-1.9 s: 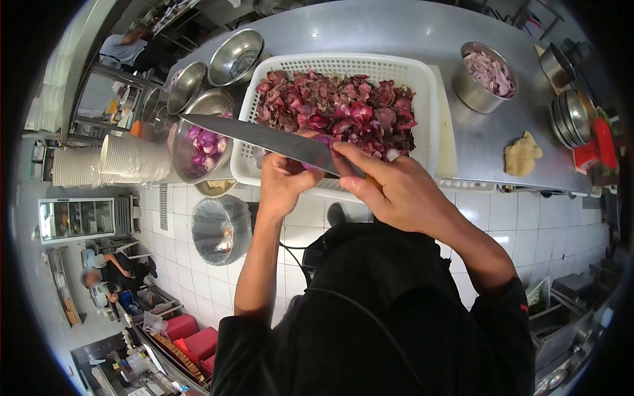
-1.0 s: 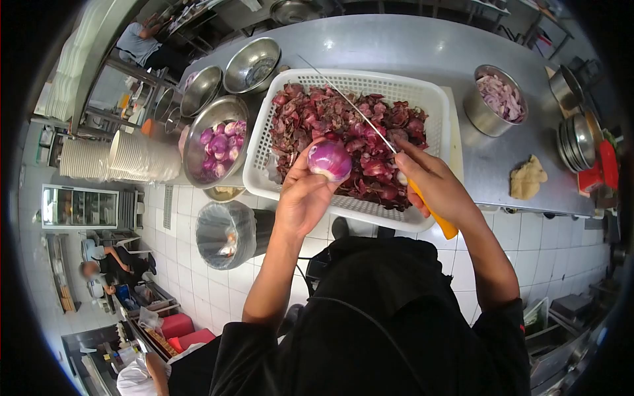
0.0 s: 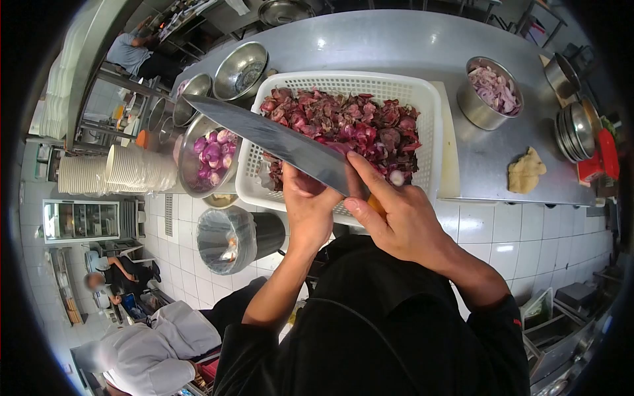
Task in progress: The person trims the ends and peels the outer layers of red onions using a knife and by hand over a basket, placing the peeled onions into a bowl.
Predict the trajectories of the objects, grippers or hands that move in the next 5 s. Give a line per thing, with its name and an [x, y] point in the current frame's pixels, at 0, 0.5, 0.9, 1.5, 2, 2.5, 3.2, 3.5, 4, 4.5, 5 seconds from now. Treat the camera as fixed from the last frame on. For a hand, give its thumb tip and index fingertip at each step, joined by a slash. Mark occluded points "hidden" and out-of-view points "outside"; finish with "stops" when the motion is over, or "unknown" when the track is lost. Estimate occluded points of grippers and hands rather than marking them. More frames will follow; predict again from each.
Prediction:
large knife with yellow handle: [308, 158] [308, 158] [358, 130] [352, 153] [351, 151] [360, 137] [297, 186] [298, 186] [349, 143] [293, 171] [289, 178]
glossy purple onion: [327, 163] [329, 160] [331, 177] [330, 176] [332, 178] [305, 171] [334, 176] stops
left hand: [347, 179]/[317, 153] [346, 179]/[317, 151] [332, 198]/[319, 158] [323, 194]/[332, 176] [333, 195]/[330, 183] [312, 188]/[282, 155] [336, 197]/[321, 163] [336, 200]/[323, 164] [333, 205]/[315, 160] [330, 199]/[316, 157] [327, 204]/[322, 160]
right hand: [351, 207]/[361, 153] [353, 206]/[360, 156] [385, 161]/[373, 158] [387, 178]/[367, 189] [381, 178]/[372, 206] [388, 168]/[376, 153] [351, 228]/[357, 167] [349, 227]/[353, 168] [374, 175]/[371, 148] [348, 220]/[355, 166] [343, 221]/[342, 166]

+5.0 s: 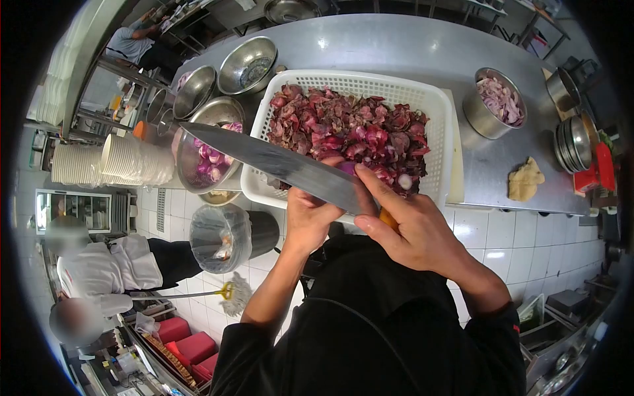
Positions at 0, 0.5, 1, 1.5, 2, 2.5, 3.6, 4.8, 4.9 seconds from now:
large knife with yellow handle: [310, 176] [377, 139] [385, 148] [395, 124] [452, 145] [496, 158] [500, 159] [490, 166] [490, 165]
glossy purple onion: [344, 178] [334, 189] [254, 173] [200, 174] stops
left hand: [343, 205]/[339, 160] [335, 211]/[325, 160] [252, 185]/[241, 161] [190, 167]/[181, 164] [300, 185]/[303, 171] [409, 170]/[421, 155] [396, 173]/[410, 167] [390, 179]/[404, 160] [389, 181]/[402, 160]
right hand: [364, 222]/[365, 166] [397, 158]/[394, 154] [406, 161]/[394, 172] [395, 172]/[404, 155] [427, 207]/[434, 181] [477, 208]/[482, 183] [494, 205]/[491, 180] [489, 214]/[484, 191] [488, 213]/[483, 190]

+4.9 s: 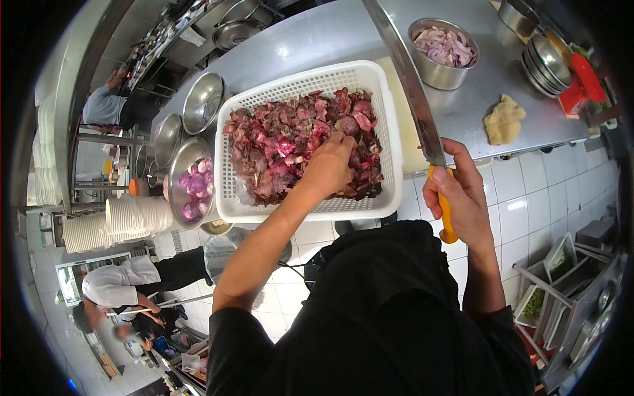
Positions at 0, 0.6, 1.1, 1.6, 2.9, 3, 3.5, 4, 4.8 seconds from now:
large knife with yellow handle: [422, 117] [373, 107] [305, 159] [281, 167] [293, 129] [297, 139] [287, 150] [311, 128] [278, 168]
small dark-skinned red onion: hidden [276, 152] [272, 162] [275, 177] [307, 160] [306, 160] [298, 170] [282, 173] [277, 171]
left hand: [345, 169]/[352, 144] [275, 138]/[276, 127] [287, 163]/[277, 144] [303, 172]/[287, 158] [311, 175]/[295, 149] [310, 169]/[296, 149] [298, 176]/[287, 159] [273, 188]/[264, 165] [273, 176]/[270, 157]
right hand: [435, 170]/[428, 146] [410, 167]/[405, 148] [357, 201]/[357, 160] [330, 205]/[337, 160] [326, 164]/[321, 166] [325, 166]/[322, 165] [316, 168]/[312, 176] [331, 139]/[330, 158] [320, 197]/[328, 168]

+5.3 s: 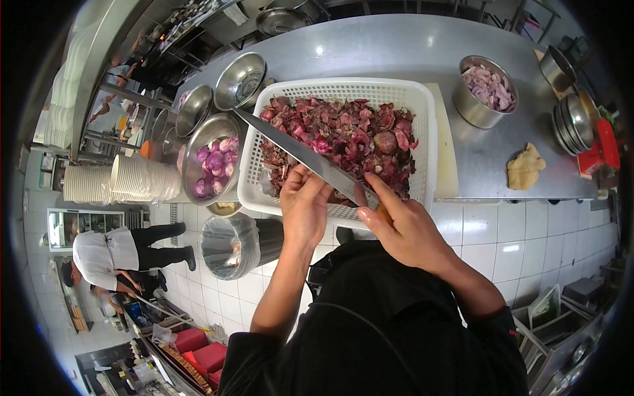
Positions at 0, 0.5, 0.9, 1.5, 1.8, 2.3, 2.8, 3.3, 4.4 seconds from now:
large knife with yellow handle: [325, 170] [322, 172] [345, 164] [356, 141] [319, 159] [303, 183] [346, 143] [316, 158] [306, 183]
small dark-skinned red onion: [316, 175] [319, 180] [340, 182] [333, 179] [332, 182] [341, 179] [350, 177] [332, 180] [340, 178]
left hand: [320, 171]/[316, 159] [325, 174]/[322, 164] [334, 190]/[335, 164] [339, 190]/[325, 161] [345, 192]/[339, 167] [345, 200]/[331, 167] [354, 194]/[339, 169] [345, 189]/[331, 160] [345, 198]/[327, 167]
right hand: [363, 214]/[372, 180] [361, 221]/[377, 181] [358, 180]/[356, 169] [379, 176]/[377, 156] [366, 214]/[372, 168] [357, 233]/[366, 175] [386, 199]/[370, 180] [368, 218]/[372, 168] [367, 230]/[366, 172]

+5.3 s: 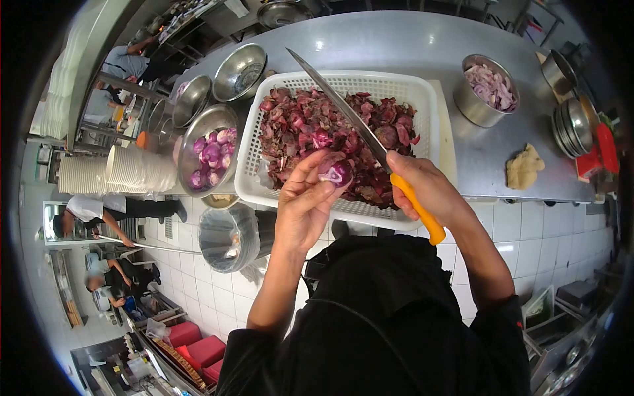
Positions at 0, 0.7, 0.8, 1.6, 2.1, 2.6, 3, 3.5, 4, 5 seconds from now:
large knife with yellow handle: [367, 136] [367, 127] [355, 135] [337, 137] [313, 161] [322, 150] [328, 150] [311, 167] [324, 138] [317, 152]
small dark-skinned red onion: [336, 172] [337, 168] [339, 169] [345, 177] [336, 175] [337, 175] [341, 171] [349, 169] [347, 172] [340, 163]
left hand: [331, 187]/[323, 148] [345, 183]/[328, 152] [348, 184]/[330, 153] [354, 192]/[332, 162] [352, 188]/[334, 160] [353, 186]/[335, 156] [355, 183]/[338, 154] [357, 184]/[340, 156] [358, 184]/[340, 155] [346, 177]/[334, 154]
right hand: [391, 153]/[389, 185] [387, 168]/[386, 155] [383, 175]/[385, 147] [378, 190]/[383, 150] [367, 211]/[370, 158] [371, 202]/[369, 159] [375, 201]/[383, 155] [369, 213]/[371, 155] [374, 192]/[374, 158] [365, 204]/[374, 158]

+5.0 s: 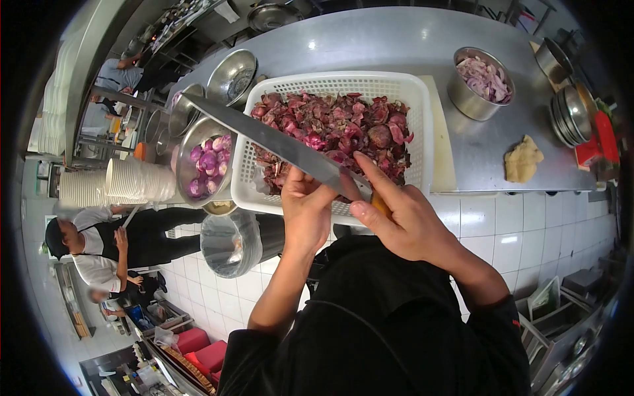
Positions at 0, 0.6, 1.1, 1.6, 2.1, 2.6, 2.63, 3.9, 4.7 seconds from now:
large knife with yellow handle: [305, 159] [312, 152] [314, 154] [347, 145] [308, 164] [302, 174] [302, 174] [356, 144] [292, 180]
small dark-skinned red onion: [331, 168] [332, 170] [335, 170] [346, 170] [330, 176] stops
left hand: [338, 182]/[324, 160] [336, 182]/[325, 157] [329, 182]/[332, 159] [339, 180]/[340, 156] [335, 185]/[331, 166] [335, 185]/[330, 169] [335, 185]/[330, 169] [326, 184]/[326, 158] [342, 195]/[326, 164]
right hand: [356, 210]/[364, 162] [361, 207]/[367, 160] [364, 207]/[371, 158] [380, 183]/[367, 161] [360, 217]/[367, 166] [356, 221]/[362, 169] [355, 221]/[361, 168] [378, 174]/[371, 162] [353, 223]/[353, 170]

